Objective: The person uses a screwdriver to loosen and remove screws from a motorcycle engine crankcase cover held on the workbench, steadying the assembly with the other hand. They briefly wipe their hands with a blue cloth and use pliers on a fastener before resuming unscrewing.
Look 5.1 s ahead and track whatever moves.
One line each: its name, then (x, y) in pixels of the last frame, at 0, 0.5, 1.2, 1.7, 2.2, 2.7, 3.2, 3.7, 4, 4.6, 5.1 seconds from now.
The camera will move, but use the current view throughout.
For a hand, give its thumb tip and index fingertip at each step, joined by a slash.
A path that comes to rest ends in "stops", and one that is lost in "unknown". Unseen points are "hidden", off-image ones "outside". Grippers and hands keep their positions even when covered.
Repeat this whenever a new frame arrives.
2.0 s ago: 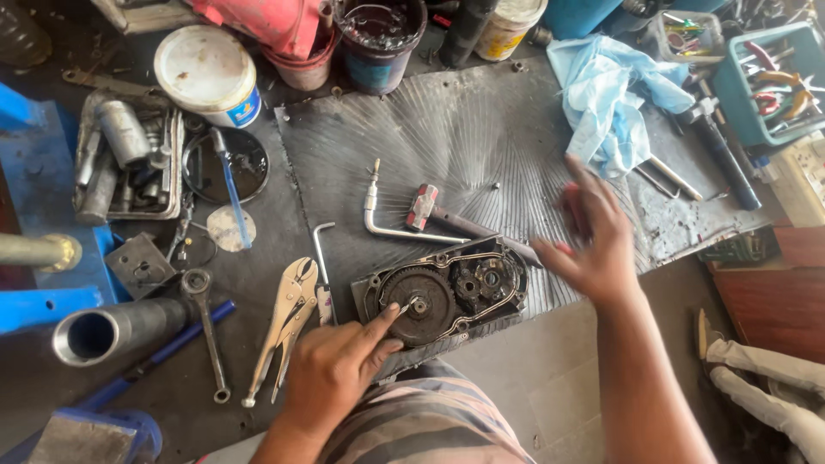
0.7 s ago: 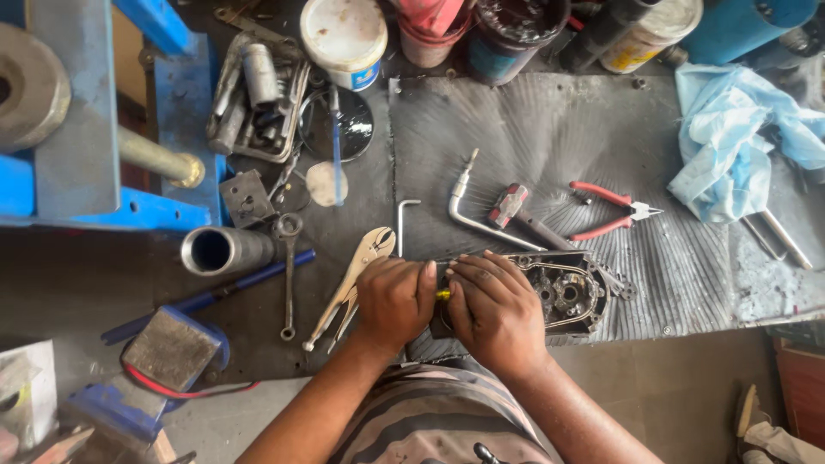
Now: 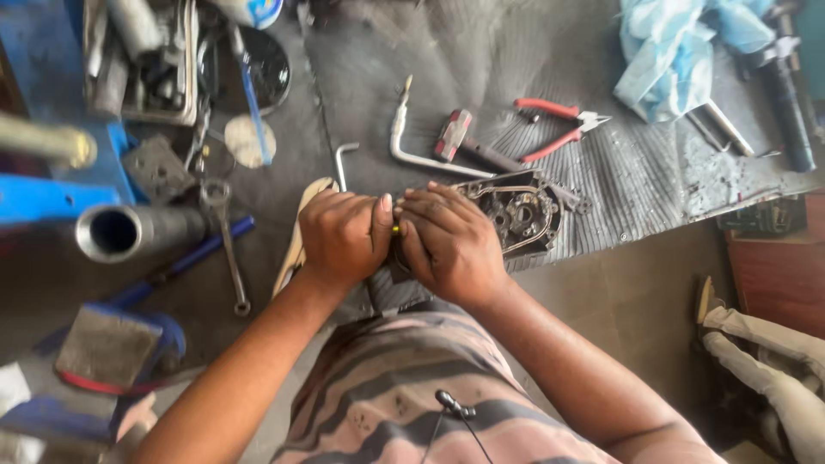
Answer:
yellow-handled screwdriver: (396, 231) (418, 230) (423, 241) (418, 245) (421, 244) (429, 252) (437, 210) (433, 213) (442, 217) (469, 247) (496, 253)
small metal retaining ring: hidden hidden hidden hidden hidden hidden hidden hidden hidden (492, 218) (533, 224)
left hand: (392, 195)/(384, 213) (406, 206)/(393, 223) (427, 230)/(398, 260) (421, 236)/(400, 272) (429, 251)/(405, 270) (446, 255)/(429, 237) (431, 260)/(440, 214) (427, 261)/(429, 214) (443, 260)/(444, 215) (476, 263)/(469, 241) (504, 268)/(500, 243)
right hand: (406, 221)/(400, 210) (500, 192)/(459, 180) (459, 245)/(454, 211) (463, 241)/(453, 210) (462, 241)/(447, 211) (577, 110)/(588, 65) (484, 271)/(482, 174) (475, 254)/(475, 175) (475, 260)/(473, 183) (517, 240)/(516, 211) (544, 230)/(542, 216)

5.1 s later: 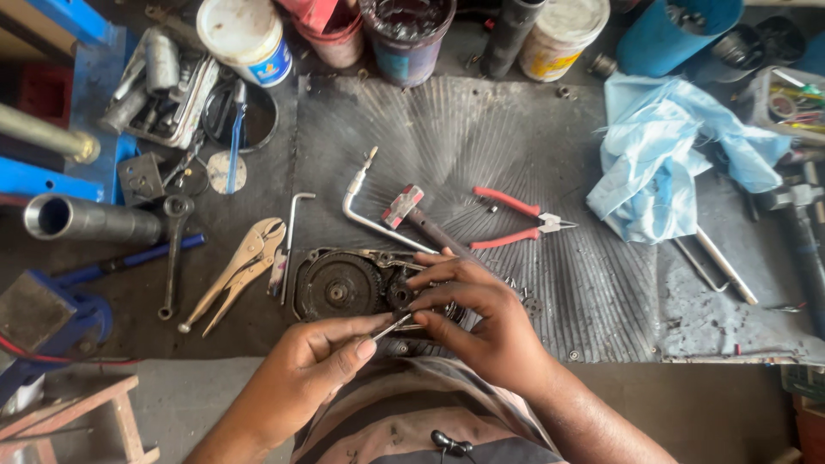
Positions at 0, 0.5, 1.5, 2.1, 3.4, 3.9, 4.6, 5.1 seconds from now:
yellow-handled screwdriver: (380, 331) (257, 209) (279, 180) stops
light blue cloth: (664, 155) (664, 155) (664, 155) (664, 155) (664, 155) (664, 155) (625, 221) (638, 241)
small metal retaining ring: (409, 311) (464, 292) (541, 265) (451, 350) hidden hidden hidden hidden
left hand: (368, 347)/(391, 323) (266, 221)/(252, 208) (304, 262)/(298, 240) (429, 359)/(422, 348) (269, 412)/(269, 390) (335, 398)/(330, 392) (697, 306)/(652, 227) (672, 291)/(667, 280)
right hand: (421, 320)/(418, 304) (471, 296)/(476, 289) (554, 271)/(556, 264) (474, 351)/(466, 334) (526, 356)/(534, 313) (660, 190)/(708, 164) (758, 250)/(696, 206) (749, 314)/(785, 248)

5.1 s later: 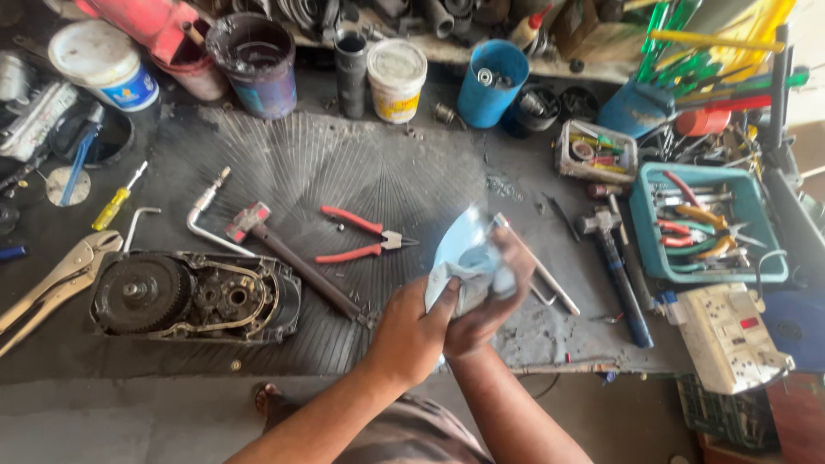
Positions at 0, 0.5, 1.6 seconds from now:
light blue cloth: (467, 260) (477, 310) (461, 178)
left hand: (453, 289)/(457, 283) (491, 343)/(502, 296) (512, 207)/(497, 205)
right hand: (475, 293)/(510, 240) (508, 297)/(504, 263) (615, 290)/(635, 275)

